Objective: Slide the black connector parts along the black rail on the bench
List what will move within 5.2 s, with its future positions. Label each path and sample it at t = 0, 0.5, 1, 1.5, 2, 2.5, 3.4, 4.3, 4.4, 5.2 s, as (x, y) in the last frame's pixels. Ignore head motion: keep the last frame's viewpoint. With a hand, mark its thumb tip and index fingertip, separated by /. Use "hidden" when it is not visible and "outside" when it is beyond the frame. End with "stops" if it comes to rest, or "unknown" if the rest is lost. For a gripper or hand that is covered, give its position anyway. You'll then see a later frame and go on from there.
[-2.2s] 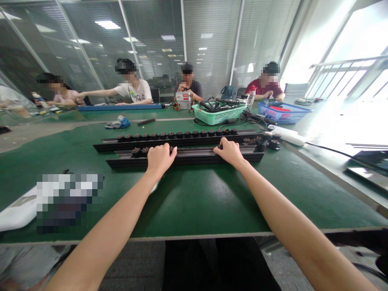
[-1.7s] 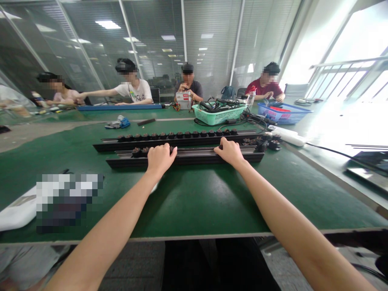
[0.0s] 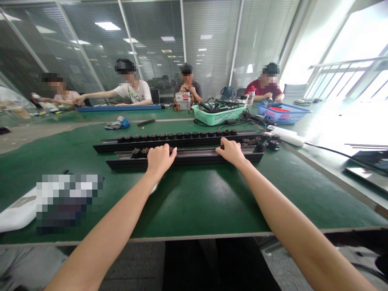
black connector part: (222, 146) (222, 146) (224, 146) (226, 146) (227, 146) (227, 146) (227, 146) (229, 146) stops
right hand: (219, 148)/(220, 147) (221, 147)/(221, 147) (220, 147)/(222, 147) (222, 148)/(225, 147) (222, 148)/(225, 147) (223, 148)/(227, 147) (225, 147)/(226, 146) (226, 147)/(229, 146) stops

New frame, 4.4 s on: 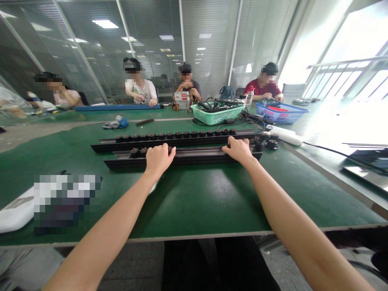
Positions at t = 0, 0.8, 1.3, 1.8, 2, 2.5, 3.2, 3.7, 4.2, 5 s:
black connector part: (229, 145) (231, 145) (231, 145) (232, 144) (232, 144) (234, 144) (235, 144) stops
right hand: (225, 147)/(228, 146) (227, 146)/(230, 146) (227, 146)/(231, 146) (228, 144)/(233, 146) (229, 145)/(234, 145) (230, 145)/(236, 144) (231, 144)/(237, 144) (232, 144)/(237, 144) stops

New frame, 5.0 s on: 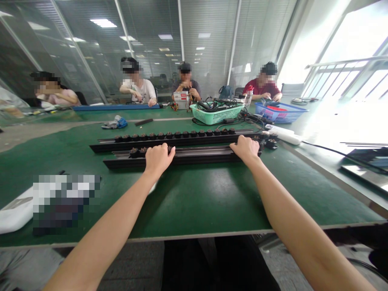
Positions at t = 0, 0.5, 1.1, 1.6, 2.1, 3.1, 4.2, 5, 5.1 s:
right hand: (234, 144)/(239, 143) (235, 143)/(241, 143) (234, 144)/(241, 143) (234, 144)/(241, 144) (235, 144)/(242, 143) (232, 145)/(247, 142) (238, 146)/(244, 144) (241, 146)/(247, 143) (240, 146)/(247, 142)

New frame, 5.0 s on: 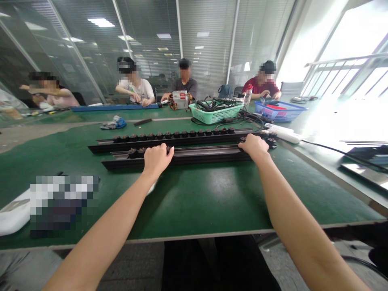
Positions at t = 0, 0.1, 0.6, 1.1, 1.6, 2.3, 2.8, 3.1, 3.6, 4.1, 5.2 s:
black connector part: (242, 141) (243, 141) (243, 141) (244, 141) (246, 142) (247, 141) (248, 141) (248, 141) (250, 141) (251, 142) (255, 142)
right hand: (240, 145)/(247, 142) (240, 145)/(247, 142) (240, 145)/(248, 141) (241, 145)/(248, 141) (242, 145)/(249, 143) (243, 145)/(250, 143) (244, 145)/(250, 143) (245, 145)/(252, 142) (246, 145)/(252, 142) stops

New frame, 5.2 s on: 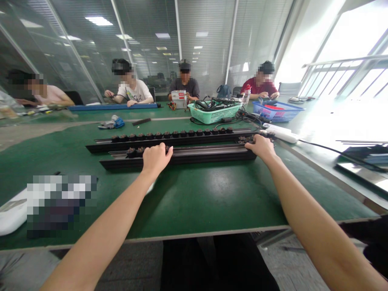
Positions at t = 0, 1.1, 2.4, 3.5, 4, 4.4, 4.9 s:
black connector part: (253, 141) (254, 142) (256, 142) (261, 141) (269, 145) (270, 143) hidden
right hand: (247, 144)/(252, 144) (249, 144)/(253, 143) (250, 144)/(256, 143) (256, 144)/(262, 144) (271, 143)/(283, 144) (265, 143)/(273, 144) (257, 128)/(255, 129)

